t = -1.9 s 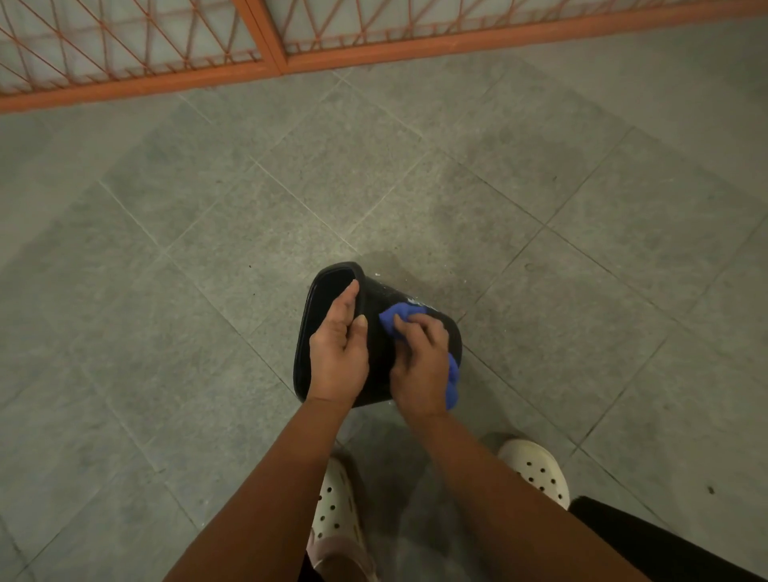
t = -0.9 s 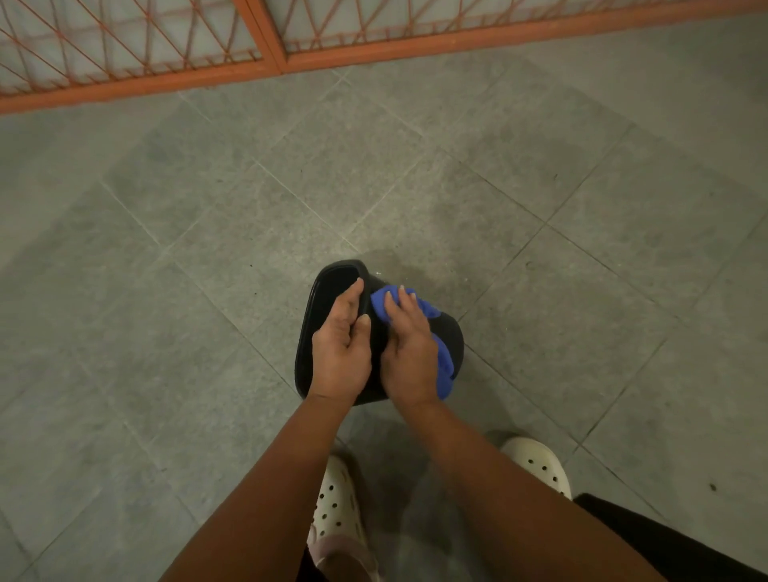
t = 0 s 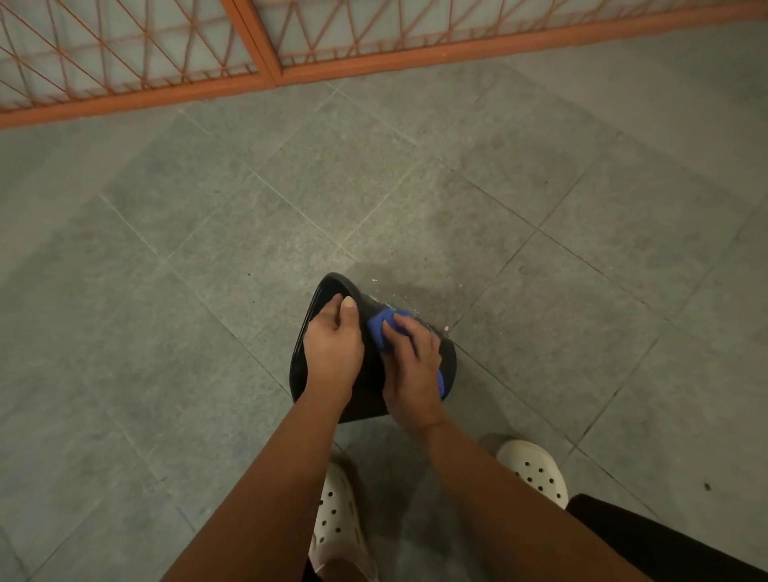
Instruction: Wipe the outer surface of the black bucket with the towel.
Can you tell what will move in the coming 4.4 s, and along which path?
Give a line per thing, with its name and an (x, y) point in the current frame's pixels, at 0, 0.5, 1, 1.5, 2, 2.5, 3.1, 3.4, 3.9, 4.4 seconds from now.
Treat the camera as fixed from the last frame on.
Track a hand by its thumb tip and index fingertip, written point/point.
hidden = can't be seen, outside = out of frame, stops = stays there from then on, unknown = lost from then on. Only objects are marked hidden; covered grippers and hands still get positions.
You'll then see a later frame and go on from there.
black plastic bucket: (370, 350) (367, 340) (369, 333) (371, 328) stops
blue towel: (400, 336) (387, 328) (380, 309) (393, 310) (405, 329) (419, 327) (409, 341) (423, 334) (427, 327) (425, 319)
left hand: (346, 302)/(349, 295) (345, 310)/(362, 305) (348, 315)/(359, 303) (349, 319)/(357, 299) (331, 312)/(329, 292) (338, 313)/(341, 299) (334, 322)/(334, 304) (326, 322)/(326, 306) (328, 322)/(329, 307) (333, 321)/(332, 303)
right hand: (387, 351)/(385, 323) (377, 343)/(373, 306) (381, 317)/(377, 292) (395, 321)/(394, 295) (395, 347)/(398, 312) (415, 345)/(424, 310) (389, 345)/(388, 311) (417, 352)/(422, 306) (421, 350)/(430, 310) (430, 338)/(429, 312)

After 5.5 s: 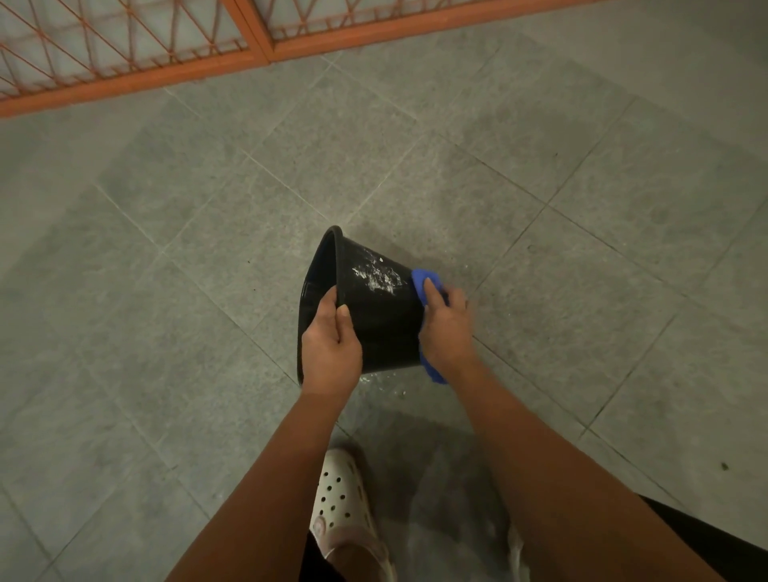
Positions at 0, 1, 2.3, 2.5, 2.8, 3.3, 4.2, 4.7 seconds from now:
blue towel: (430, 312) (445, 329) (406, 323) (429, 323) (401, 313) (398, 311) (392, 303) (393, 301)
left hand: (342, 305)/(337, 282) (331, 301)/(341, 293) (334, 314)/(334, 297) (340, 315)/(339, 296) (341, 309)/(343, 291) (340, 307)/(344, 287) (340, 307)/(346, 282) (345, 305)/(356, 280)
right hand: (429, 311)/(432, 274) (447, 323)/(456, 303) (401, 321)/(409, 293) (427, 312)/(437, 287) (398, 332)/(399, 294) (395, 331)/(393, 289) (393, 321)/(392, 309) (385, 330)/(388, 296)

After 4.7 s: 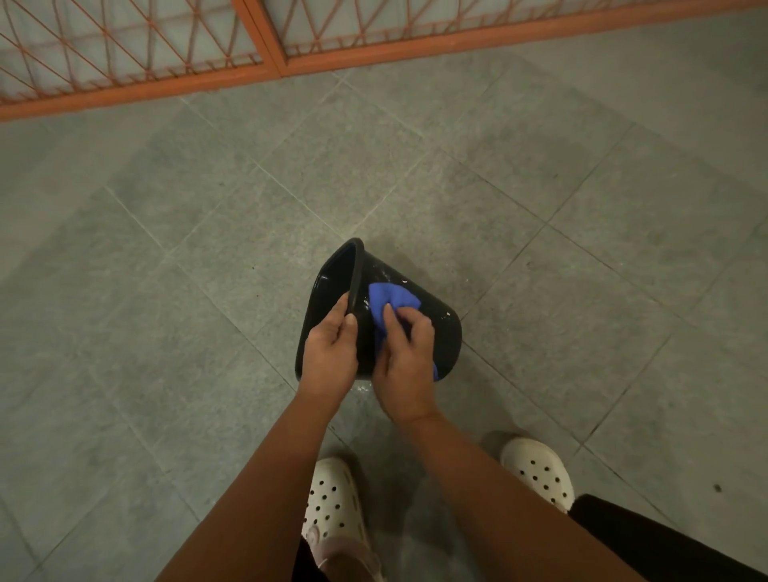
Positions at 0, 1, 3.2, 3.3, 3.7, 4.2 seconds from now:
left hand: (349, 315)/(361, 290) (346, 324)/(360, 301) (365, 327)/(375, 298) (366, 322)/(378, 291) (354, 312)/(367, 293) (352, 321)/(353, 286)
right hand: (387, 340)/(392, 307) (383, 339)/(382, 314) (397, 298)/(408, 267) (395, 323)/(401, 292) (381, 321)/(393, 312) (374, 310)/(379, 310)

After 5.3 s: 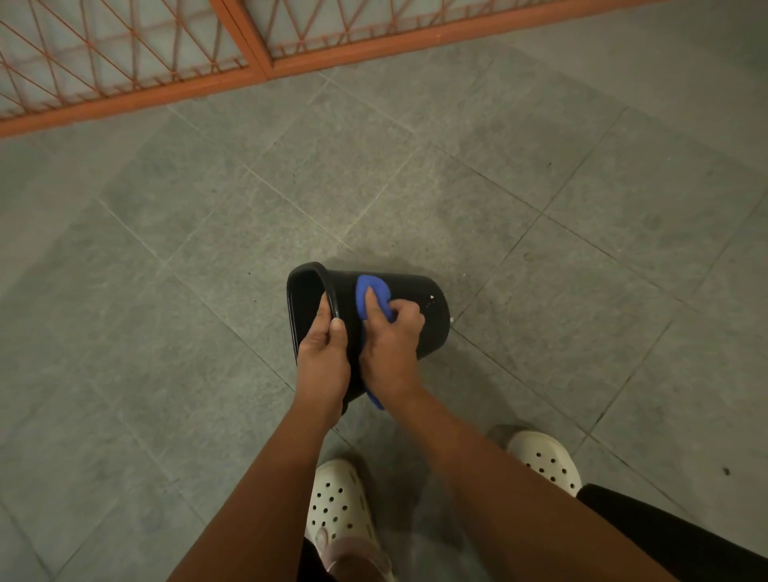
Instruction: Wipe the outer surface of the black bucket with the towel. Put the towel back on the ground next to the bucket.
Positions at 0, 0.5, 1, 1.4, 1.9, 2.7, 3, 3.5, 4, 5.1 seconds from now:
black plastic bucket: (362, 329) (361, 321) (359, 322) (358, 323) (360, 321) (346, 302) (329, 311) (315, 314) (321, 314) (336, 315)
blue towel: (374, 322) (387, 310) (395, 306) (436, 317) (439, 331) (443, 309) (416, 332) (409, 313) (419, 344) (484, 323)
left hand: (339, 319)/(338, 284) (329, 312)/(325, 284) (324, 310)/(319, 285) (322, 314)/(316, 290) (321, 314)/(316, 291) (306, 288)/(312, 269) (306, 293)/(301, 279) (345, 288)/(334, 273) (390, 280)/(371, 265) (498, 321)/(476, 324)
right hand: (343, 323)/(365, 323) (359, 317)/(373, 317) (393, 330)/(395, 289) (433, 310)/(440, 281) (429, 312)/(426, 293) (444, 326)/(446, 292) (413, 320)/(408, 305) (410, 329)/(398, 312) (416, 330)/(411, 307) (476, 285)/(467, 296)

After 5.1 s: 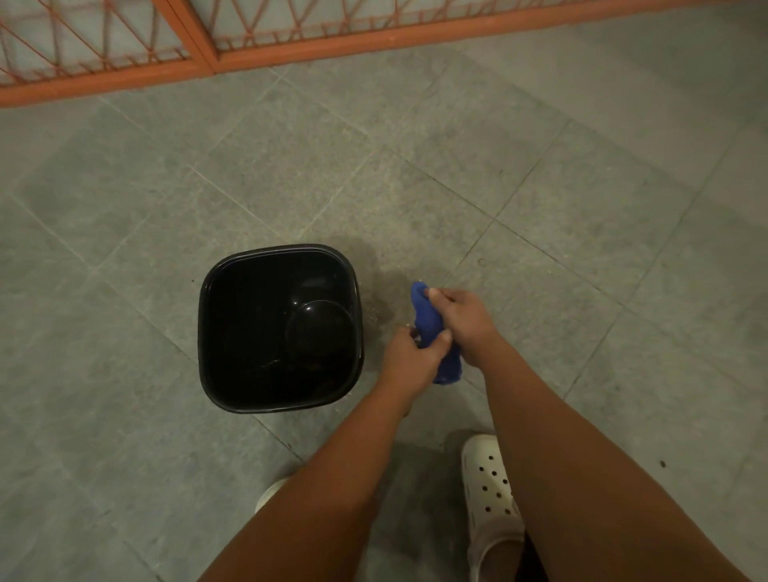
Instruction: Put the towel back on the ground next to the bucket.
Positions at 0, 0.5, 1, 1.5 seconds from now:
blue towel: (434, 332) (422, 340) (422, 325) (414, 320)
left hand: (448, 330)/(427, 333) (419, 331)/(411, 326) (418, 328)/(412, 319) (397, 342)/(400, 337)
right hand: (427, 294)/(418, 304) (434, 324)/(425, 357) (427, 326)/(432, 316) (442, 345)/(444, 317)

